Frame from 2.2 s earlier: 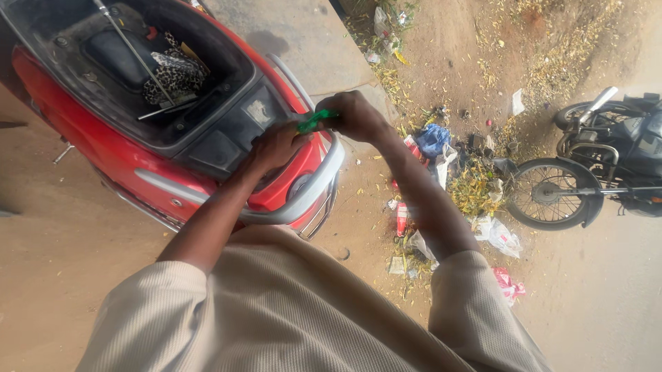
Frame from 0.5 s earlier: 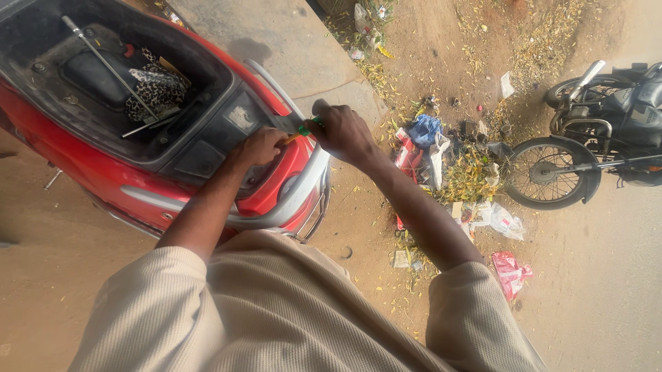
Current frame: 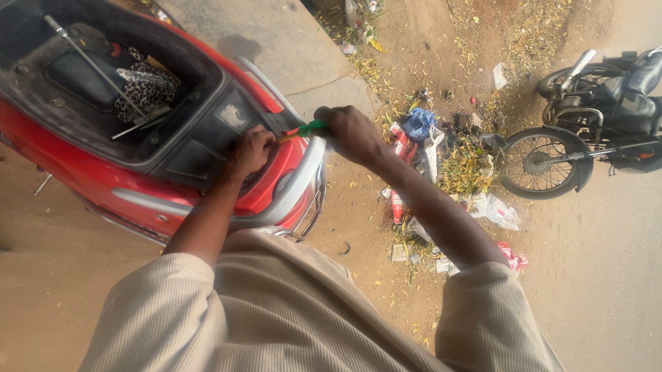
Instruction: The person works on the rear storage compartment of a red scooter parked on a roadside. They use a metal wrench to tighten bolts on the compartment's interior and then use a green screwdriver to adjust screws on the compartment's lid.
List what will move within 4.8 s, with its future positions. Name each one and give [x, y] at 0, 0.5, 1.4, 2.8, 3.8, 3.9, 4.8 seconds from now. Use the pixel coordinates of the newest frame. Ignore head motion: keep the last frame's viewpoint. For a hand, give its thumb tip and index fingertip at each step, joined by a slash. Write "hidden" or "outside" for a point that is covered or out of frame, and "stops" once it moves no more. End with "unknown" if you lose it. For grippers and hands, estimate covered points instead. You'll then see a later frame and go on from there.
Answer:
green-handled screwdriver: [305, 129] [298, 118] [294, 123] [286, 118] stops
left hand: [268, 147]/[271, 141] [281, 134]/[283, 126] [283, 132]/[283, 125] [276, 133]/[278, 123] stops
right hand: [309, 129]/[321, 129] [308, 119]/[302, 104] [295, 109]/[303, 102] [293, 102]/[302, 106] [293, 105]/[308, 103] [299, 106]/[305, 97] [295, 108]/[296, 99]

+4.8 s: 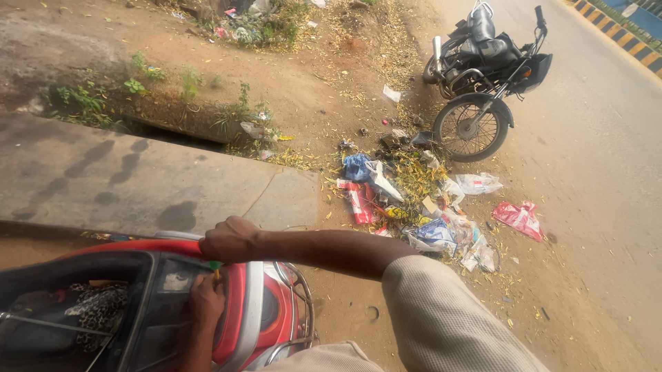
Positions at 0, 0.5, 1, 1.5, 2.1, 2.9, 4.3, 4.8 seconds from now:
left hand: [221, 283]/[219, 274] [222, 282]/[220, 275] [220, 284]/[217, 280] [223, 284]/[221, 279] [219, 283]/[205, 276] [213, 247]/[219, 232] [194, 257]/[204, 267] [222, 266]/[226, 269]
right hand: [206, 261]/[205, 253] [196, 264]/[192, 254] [197, 268]/[203, 263] [194, 264]/[198, 255] [194, 260]/[219, 260] [173, 253]/[182, 247] [189, 239]/[206, 264] [187, 272]/[199, 284]

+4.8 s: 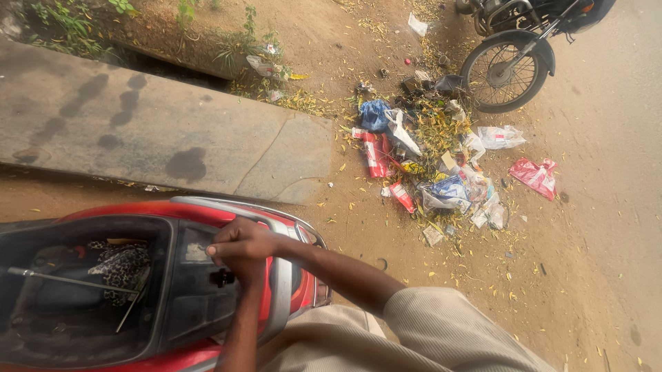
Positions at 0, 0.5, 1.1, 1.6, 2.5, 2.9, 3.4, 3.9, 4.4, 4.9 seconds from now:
green-handled screwdriver: hidden hidden hidden hidden [287, 270] [278, 304] [277, 292] [273, 294] [273, 301] [266, 302]
left hand: [240, 229]/[243, 231] [255, 222]/[241, 207] [245, 290]/[228, 270] [244, 298]/[241, 287] [232, 306]/[229, 298] [232, 306]/[232, 299] [230, 307]/[232, 300] [228, 307]/[231, 299] [229, 309]/[232, 301] [231, 307]/[232, 296]
right hand: [213, 249]/[225, 259] [233, 210]/[242, 232] [225, 224]/[234, 237] [231, 246]/[249, 245] [302, 266]/[302, 266] [292, 296]/[287, 291] [286, 295]/[282, 289] [284, 300]/[278, 296] [291, 313]/[276, 302] [273, 315]/[279, 305]

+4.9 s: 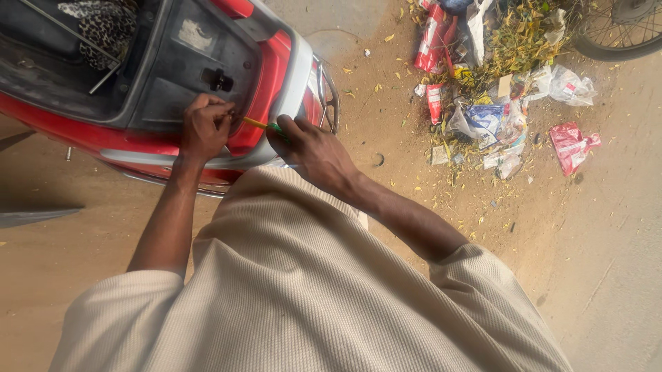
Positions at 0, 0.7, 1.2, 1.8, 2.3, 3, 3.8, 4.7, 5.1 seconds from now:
left hand: [228, 114]/[233, 103] [233, 99]/[226, 75] [242, 104]/[231, 69] [232, 100]/[225, 93] [226, 101]/[223, 91] [224, 98]/[217, 77] [220, 102]/[210, 70] [225, 101]/[219, 91] [220, 105]/[217, 104]
right hand: [274, 140]/[283, 133] [209, 94]/[211, 81] [213, 95]/[210, 83] [214, 90]/[221, 91] [214, 88]/[218, 82] [201, 108]/[196, 98] [199, 104]/[198, 89] [202, 92]/[194, 83] [203, 99]/[187, 88]

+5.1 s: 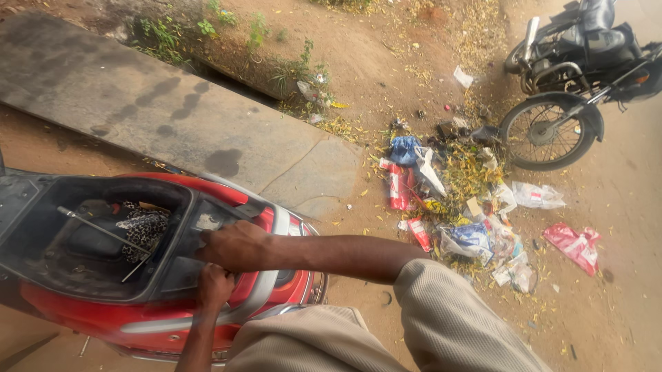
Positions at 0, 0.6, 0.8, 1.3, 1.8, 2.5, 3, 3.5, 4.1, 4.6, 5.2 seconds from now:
left hand: [232, 271]/[230, 271] [226, 263]/[223, 258] [224, 270]/[225, 262] [221, 272]/[225, 265] [220, 272]/[221, 267] [200, 276]/[201, 265] [227, 247]/[231, 236] [240, 243]/[229, 234] [240, 251]/[232, 246] [233, 244]/[227, 242] [233, 250]/[227, 252]
right hand: [220, 260]/[210, 256] [199, 254]/[210, 245] [202, 261]/[201, 250] [199, 256]/[200, 243] [197, 259]/[211, 244] [205, 253]/[218, 244] [185, 261]/[192, 257] [197, 292]/[222, 292] [151, 280]/[190, 293] [146, 267]/[180, 275] [132, 284]/[172, 287]

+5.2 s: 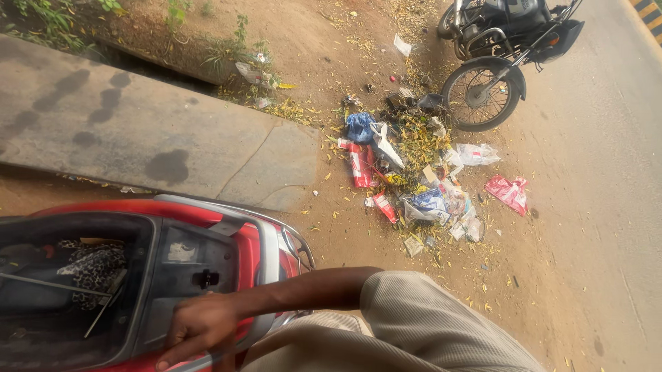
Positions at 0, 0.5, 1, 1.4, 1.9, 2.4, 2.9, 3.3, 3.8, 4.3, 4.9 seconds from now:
green-handled screwdriver: hidden hidden hidden hidden hidden hidden [238, 240] [236, 236] hidden hidden [251, 248]
left hand: [237, 283]/[229, 286] [228, 267]/[221, 273] [213, 301]/[214, 311] [222, 300]/[222, 314] [231, 295]/[218, 289] [242, 282]/[233, 273] [244, 241]/[242, 246] [241, 240]/[239, 245] [244, 228]/[245, 226] [254, 231]/[251, 228] [258, 241]/[260, 240]
right hand: [167, 367]/[205, 352] outside [183, 351]/[195, 348] [187, 353]/[220, 346] [206, 311]/[232, 325] [218, 267]/[233, 292] [219, 199]/[230, 226] [221, 198]/[230, 224] [215, 213]/[222, 230] [223, 202]/[233, 226] [273, 246]/[266, 240]

